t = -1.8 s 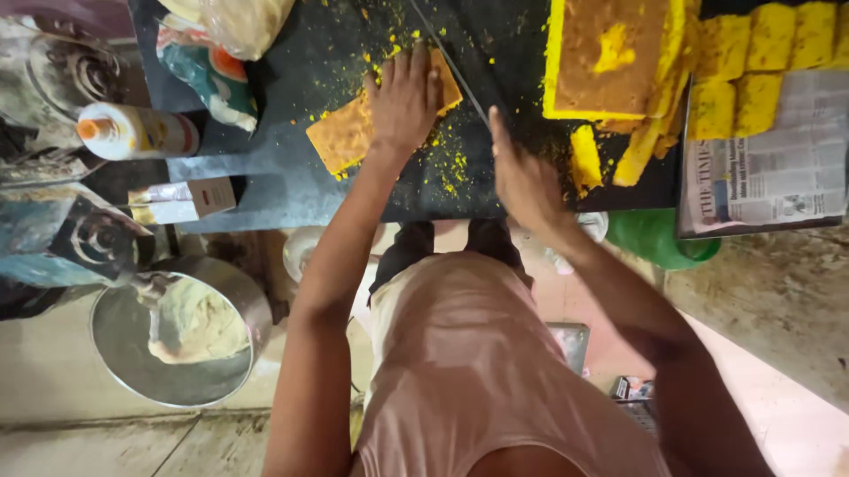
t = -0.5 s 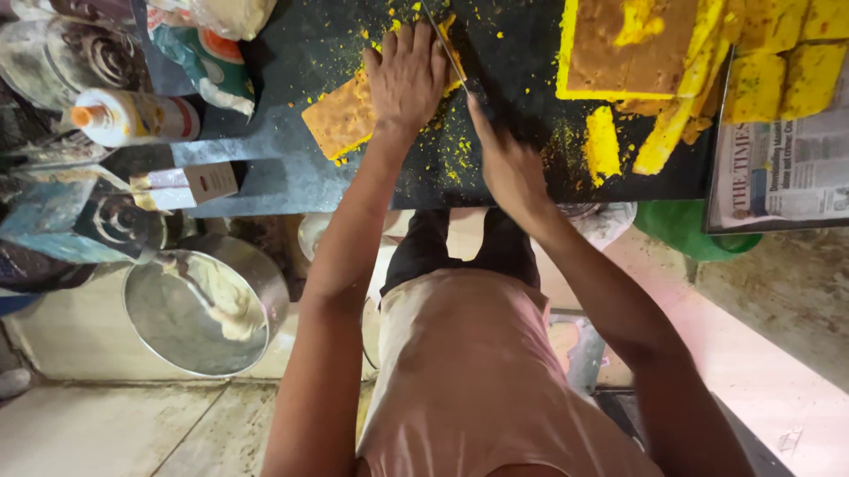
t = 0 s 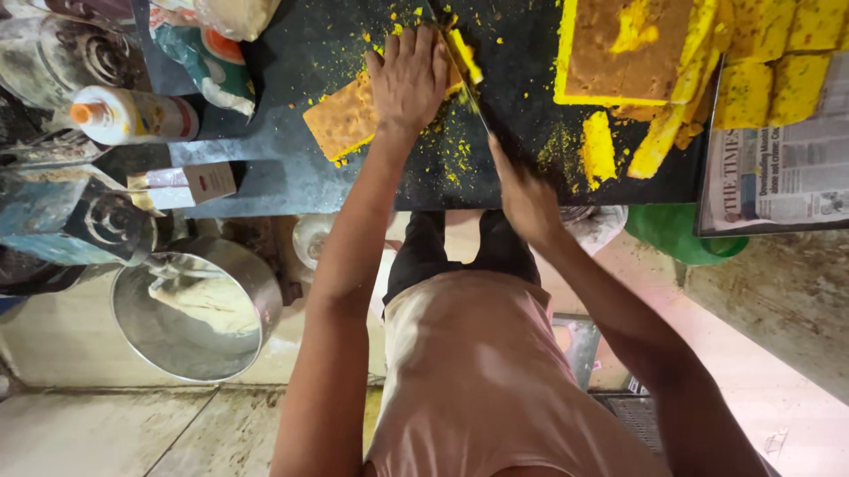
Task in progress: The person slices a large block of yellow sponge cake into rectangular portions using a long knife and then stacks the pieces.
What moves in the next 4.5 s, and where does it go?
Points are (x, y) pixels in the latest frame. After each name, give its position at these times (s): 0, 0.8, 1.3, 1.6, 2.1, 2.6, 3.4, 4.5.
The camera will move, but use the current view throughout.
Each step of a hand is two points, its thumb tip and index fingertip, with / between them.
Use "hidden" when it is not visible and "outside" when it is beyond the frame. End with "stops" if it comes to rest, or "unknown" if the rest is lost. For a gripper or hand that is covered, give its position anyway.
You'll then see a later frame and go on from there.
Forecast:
long knife with wooden handle: (474, 101) (455, 84) (459, 93) (459, 95) (456, 97) (474, 107) (471, 137) (462, 100)
thin yellow cake end trimming: (466, 56) (471, 34) stops
left hand: (439, 49)/(428, 34) (426, 51)/(408, 34) (427, 50)/(411, 35) (428, 52)/(413, 41) (449, 57)/(411, 36) (426, 53)/(406, 36) (415, 53)/(398, 38) (413, 55)/(399, 47)
right hand: (502, 172)/(494, 132) (485, 169)/(476, 115) (491, 183)/(486, 131) (489, 172)/(480, 124) (494, 186)/(485, 139) (501, 195)/(496, 149) (496, 203)/(488, 162) (492, 187)/(485, 141)

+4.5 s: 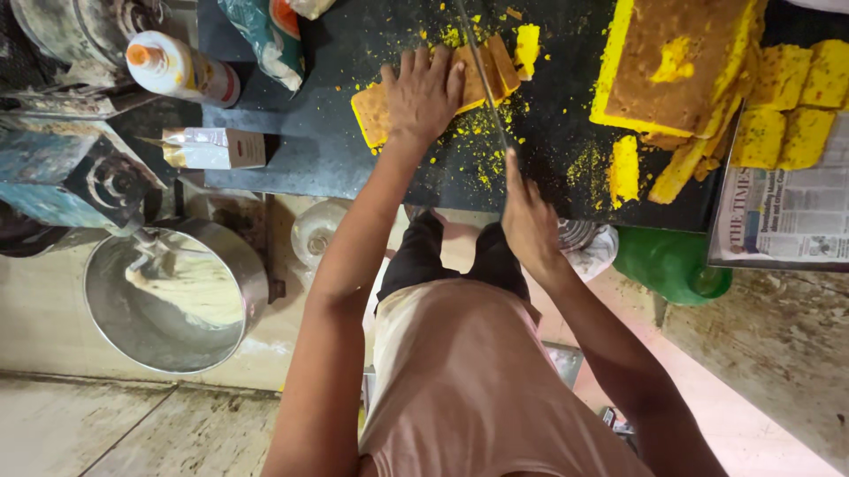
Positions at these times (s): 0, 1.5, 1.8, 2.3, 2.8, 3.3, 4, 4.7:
long knife with wooden handle: (496, 114) (482, 130) (496, 130) (534, 100) (525, 88) (512, 62) (532, 155) (514, 74)
narrow yellow sponge cake loaf: (432, 91) (432, 91) (438, 89) (487, 66) (495, 57) stops
stack of yellow cake slices: hidden (494, 68) (494, 68) (541, 46) (549, 40) stops
left hand: (459, 65)/(444, 55) (449, 66)/(436, 59) (474, 109)/(433, 44) (501, 103)/(472, 30) (499, 41)/(483, 29) (496, 43)/(484, 29) (497, 40)/(481, 31) (489, 39)/(471, 31)
right hand: (512, 201)/(514, 155) (505, 214)/(501, 175) (517, 214)/(522, 178) (543, 188)/(554, 144) (537, 173)/(544, 122) (529, 157)/(534, 108) (542, 227)/(551, 191) (532, 170)/(535, 117)

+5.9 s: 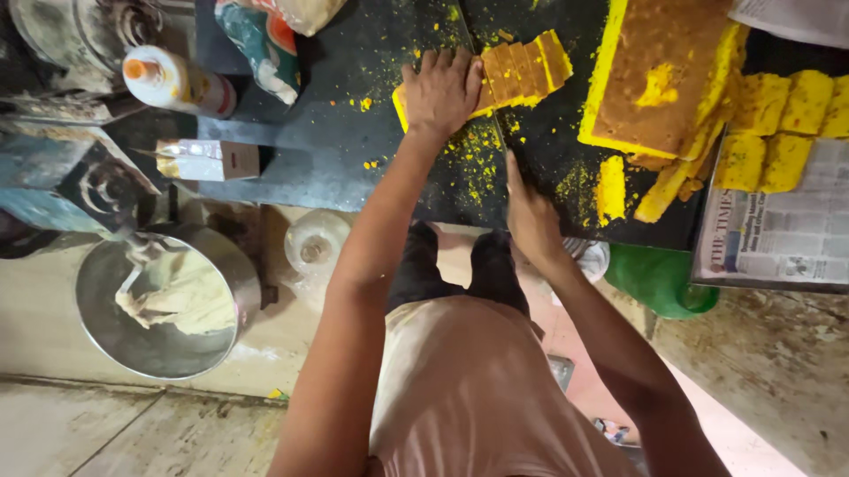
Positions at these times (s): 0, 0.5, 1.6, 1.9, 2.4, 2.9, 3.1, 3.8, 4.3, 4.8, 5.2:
long knife with wooden handle: (496, 117) (514, 130) (500, 152) (501, 155) (491, 130) (488, 135) (500, 171) (490, 149) (498, 139) (479, 132) (480, 140)
left hand: (474, 68)/(462, 64) (473, 74)/(459, 64) (481, 82)/(454, 64) (482, 84)/(453, 72) (465, 83)/(448, 74) (462, 81)/(448, 72) (461, 82)/(447, 76) (474, 83)/(444, 70) (465, 85)/(444, 73) (456, 86)/(447, 78) (456, 87)/(446, 80)
right hand: (514, 207)/(518, 166) (525, 218)/(533, 172) (511, 217)/(512, 174) (515, 235)/(519, 196) (513, 215)/(517, 170) (511, 228)/(514, 182) (513, 239)/(515, 197) (512, 230)/(510, 192) (513, 220)/(517, 179) (498, 217)/(503, 173) (502, 234)/(505, 189)

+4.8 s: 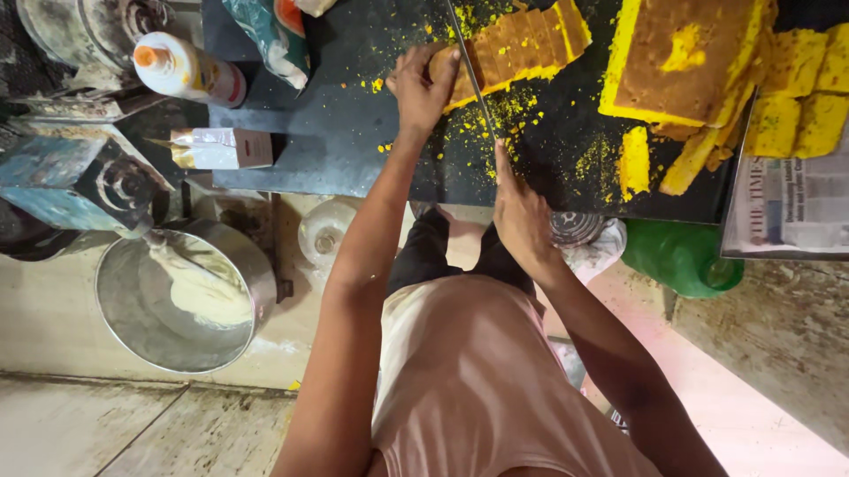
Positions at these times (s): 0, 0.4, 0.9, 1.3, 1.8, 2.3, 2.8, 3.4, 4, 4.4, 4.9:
long knife with wooden handle: (482, 103) (483, 112) (479, 111) (488, 150) (468, 108) (469, 118) (474, 138) (472, 125) (459, 117) (462, 141) (457, 123)
left hand: (457, 57)/(448, 49) (457, 59)/(446, 51) (467, 65)/(444, 53) (472, 69)/(442, 55) (443, 60)/(436, 53) (441, 58)/(434, 55) (441, 58)/(431, 56) (440, 63)/(429, 49) (437, 78)/(422, 58) stops
right hand: (503, 192)/(508, 145) (507, 209)/(510, 161) (497, 191)/(496, 147) (508, 221)/(503, 181) (491, 198)/(492, 146) (494, 218)/(494, 168) (491, 195)/(484, 152) (497, 216)/(498, 173) (479, 199)/(482, 153) (485, 216)/(480, 172) (485, 215)/(483, 178)

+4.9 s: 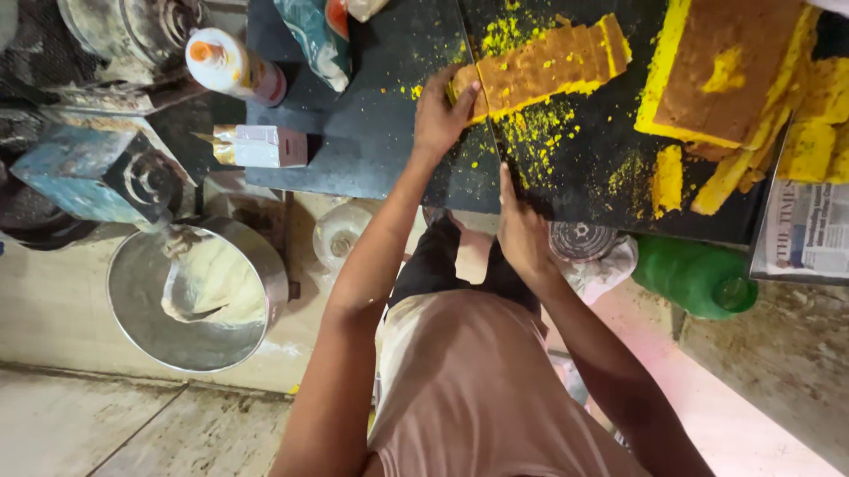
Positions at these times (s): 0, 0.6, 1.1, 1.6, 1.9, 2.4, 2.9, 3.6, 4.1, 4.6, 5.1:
long knife with wooden handle: (492, 130) (483, 122) (497, 172) (485, 147) (493, 183) (604, 56) (582, 3) outside stops
small stack of yellow cake slices: hidden hidden (466, 96) (466, 96) (466, 96) (489, 87) (469, 86) outside outside outside outside
stack of yellow cake slices: (590, 53) (590, 53) (590, 53) (590, 53) (590, 53) (590, 53) (590, 53) (590, 53) (590, 53) (590, 53) (565, 54)
left hand: (476, 86)/(458, 67) (466, 89)/(454, 64) (465, 89)/(454, 67) (466, 89)/(452, 71) (465, 91)/(452, 71) (509, 115)/(472, 56) (473, 96)/(451, 54) outside (673, 204)/(689, 180) (519, 112)/(469, 68) (510, 111)/(444, 62)
right hand: (515, 223)/(515, 185) (509, 213)/(511, 163) (513, 237)/(512, 191) (512, 223)/(509, 180) (516, 242)/(512, 204) (659, 130)/(672, 87) unknown

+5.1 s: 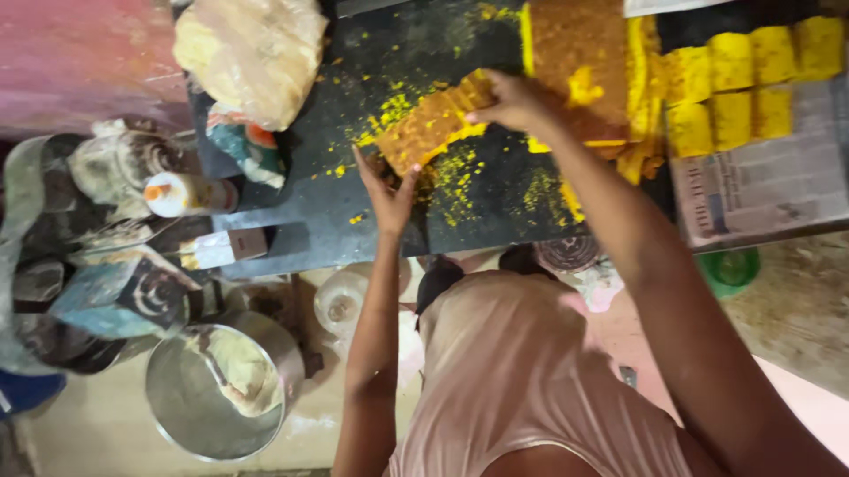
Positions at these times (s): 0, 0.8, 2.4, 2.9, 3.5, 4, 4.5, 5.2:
stack of yellow cake slices: (462, 106) (842, 145) (805, 126) stops
stack of yellow cake slices: (436, 119) (436, 119) (436, 119) (436, 119) (436, 119) (411, 118) (501, 72) (710, 80)
left hand: (416, 167)/(352, 147) (573, 190)/(570, 155) (691, 203)/(697, 188) unknown
right hand: (470, 116)/(484, 62) outside (796, 191)/(756, 181) (759, 155)/(776, 164) (810, 162)/(822, 167) (415, 124)/(431, 85) (517, 59)/(508, 46) (734, 73)/(743, 60)

